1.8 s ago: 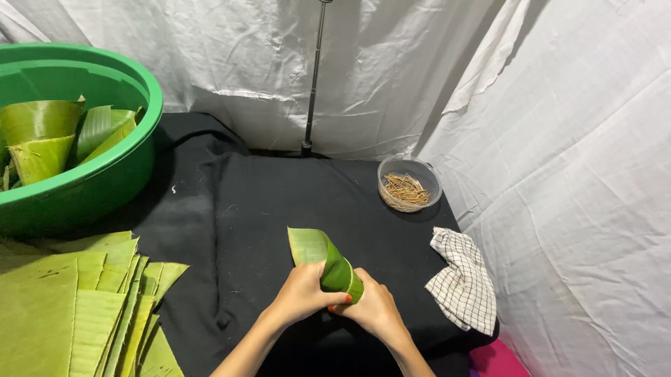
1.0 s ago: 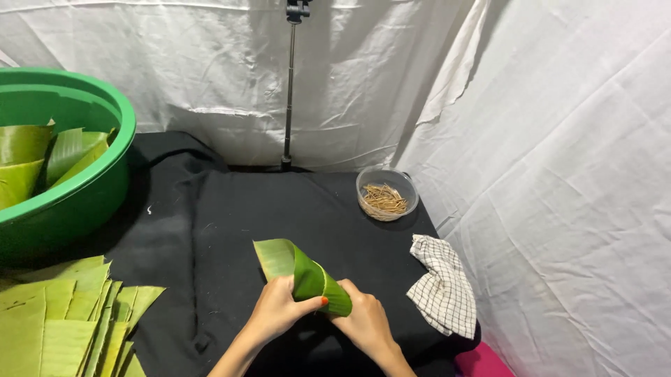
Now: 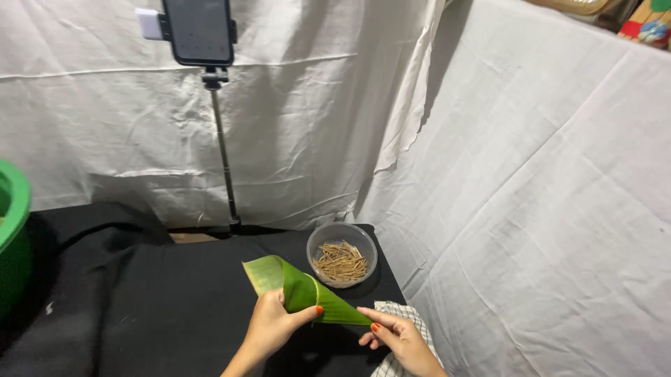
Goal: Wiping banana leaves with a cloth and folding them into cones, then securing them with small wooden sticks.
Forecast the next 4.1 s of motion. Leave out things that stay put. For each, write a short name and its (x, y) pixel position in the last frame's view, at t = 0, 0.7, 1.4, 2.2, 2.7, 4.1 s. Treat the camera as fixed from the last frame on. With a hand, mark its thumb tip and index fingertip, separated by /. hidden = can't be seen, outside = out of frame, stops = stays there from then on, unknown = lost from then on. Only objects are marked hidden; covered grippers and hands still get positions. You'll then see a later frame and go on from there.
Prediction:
banana leaf cone: (303, 293) (310, 282) (306, 285) (293, 312) (301, 307) outside
small wooden stick: hidden hidden hidden hidden (351, 261) outside
left hand: (315, 313)/(311, 306) (314, 296)/(312, 292) (312, 298)/(309, 294) (298, 330)/(295, 325) (308, 325)/(305, 321) outside
right hand: (374, 329)/(359, 312) (361, 253)/(348, 245) (343, 258)/(338, 251) (352, 272)/(346, 265) (355, 265)/(350, 260) outside

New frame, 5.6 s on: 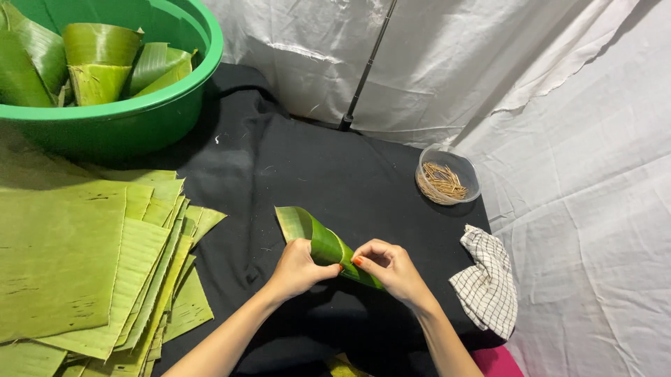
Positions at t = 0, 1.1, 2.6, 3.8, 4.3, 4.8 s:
banana leaf cone: (327, 245) (331, 242) (350, 240) (338, 242) (338, 240) (341, 261)
small wooden stick: (350, 262) hidden hidden (378, 254) hidden hidden
left hand: (343, 270)/(338, 260) (336, 264)/(339, 259) (318, 245)/(321, 233) (299, 232)/(314, 216) (276, 211)/(320, 219) (320, 252)/(329, 226)
right hand: (355, 262)/(353, 264) (371, 269)/(363, 249) (399, 265)/(394, 252) (384, 270)/(390, 260) (391, 263)/(388, 255) (396, 260)/(388, 255)

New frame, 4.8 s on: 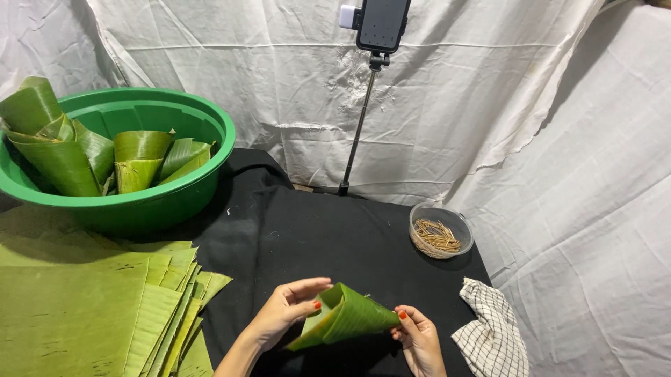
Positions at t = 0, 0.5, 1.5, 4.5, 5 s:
banana leaf cone: (345, 316) (336, 304) (345, 310) hidden (143, 208)
left hand: (321, 307)/(329, 282) (311, 291)/(322, 282) (298, 283)/(323, 285) unknown
right hand: (402, 314)/(395, 310) (383, 336)/(385, 306) (409, 320)/(408, 297) unknown

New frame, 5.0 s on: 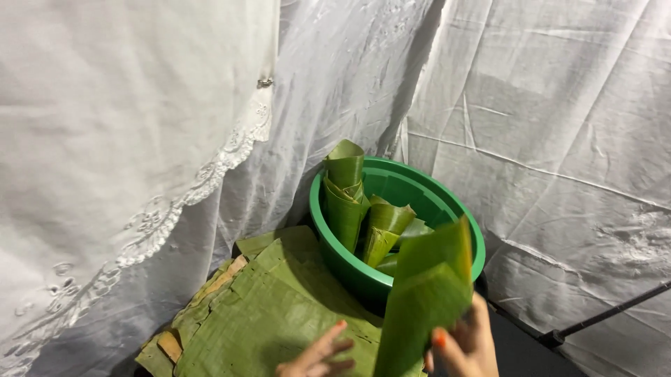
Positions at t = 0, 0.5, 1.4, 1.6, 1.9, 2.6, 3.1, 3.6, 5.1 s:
banana leaf cone: (425, 298) (393, 173) (373, 209) (368, 219) stops
flat banana leaf sheet: (275, 335) (275, 335) (275, 335) (275, 335) (275, 335) (301, 370) outside outside outside
left hand: (333, 336)/(343, 328) (359, 236)/(348, 201) (367, 228)/(355, 237) (345, 224)/(345, 223) (238, 310)/(228, 286) (234, 376)/(214, 327) outside/(209, 361) outside/(273, 368) outside
right hand: (434, 332)/(452, 288) (397, 194)/(429, 166) (373, 233)/(389, 210) (396, 227)/(411, 184) (401, 336)/(395, 323) outside/(391, 365) outside outside outside

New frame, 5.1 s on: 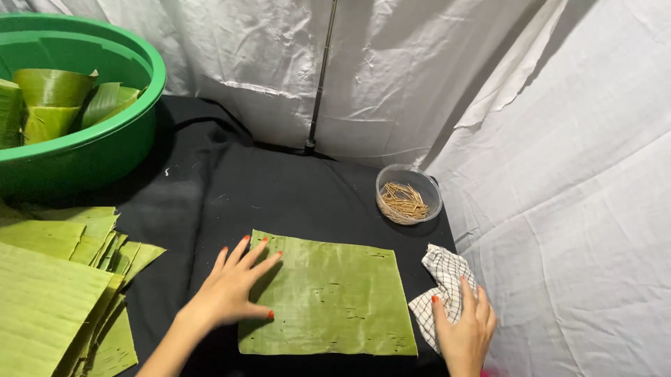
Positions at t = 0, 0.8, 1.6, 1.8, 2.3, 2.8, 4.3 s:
white checkered cloth: (446, 288) (316, 285) (329, 286) (281, 285) (341, 297) (329, 292) (236, 302)
left hand: (269, 315)/(277, 252) (266, 307)/(275, 244) (265, 308)/(271, 243) (264, 310)/(272, 244) (260, 310)/(269, 245) (260, 309)/(269, 243) (255, 306)/(263, 240)
right hand: (435, 305)/(459, 283) (356, 291)/(368, 259) (363, 280)/(381, 257) (303, 282)/(320, 254) (343, 283)/(363, 259) (340, 283)/(356, 260) (305, 275)/(319, 247)

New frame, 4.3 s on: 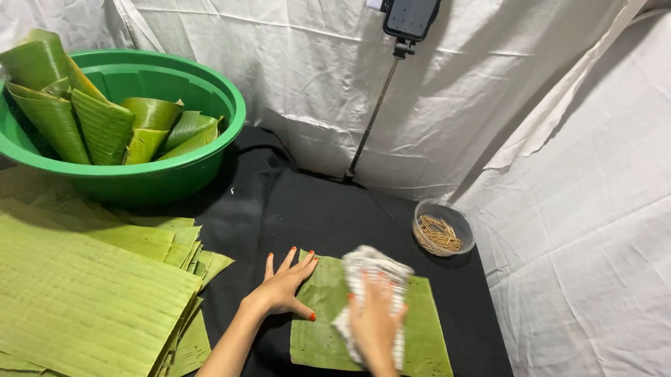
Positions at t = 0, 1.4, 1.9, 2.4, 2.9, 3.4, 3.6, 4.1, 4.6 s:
flat banana leaf sheet: (367, 319) (367, 316) (365, 318) (384, 269) (366, 317) (366, 317) (366, 318) (361, 318) (373, 318)
white checkered cloth: (372, 298) (509, 314) (514, 326) (514, 326) (514, 326) (499, 318) (499, 321) (428, 318) (365, 310)
left hand: (307, 321)/(315, 260) (313, 303)/(306, 250) (314, 293)/(310, 286) (316, 261)/(321, 246) (295, 325)/(310, 327) (311, 317)/(322, 277) (315, 325)/(321, 274) (315, 327)/(316, 273) (311, 327)/(313, 273)
right hand: (351, 297)/(365, 272) (452, 311)/(465, 294) (423, 308)/(427, 300) (468, 293)/(466, 279) (445, 348)/(433, 344) (466, 326)/(484, 306) (481, 328)/(489, 305) (377, 309)/(388, 282) (327, 298)/(333, 271)

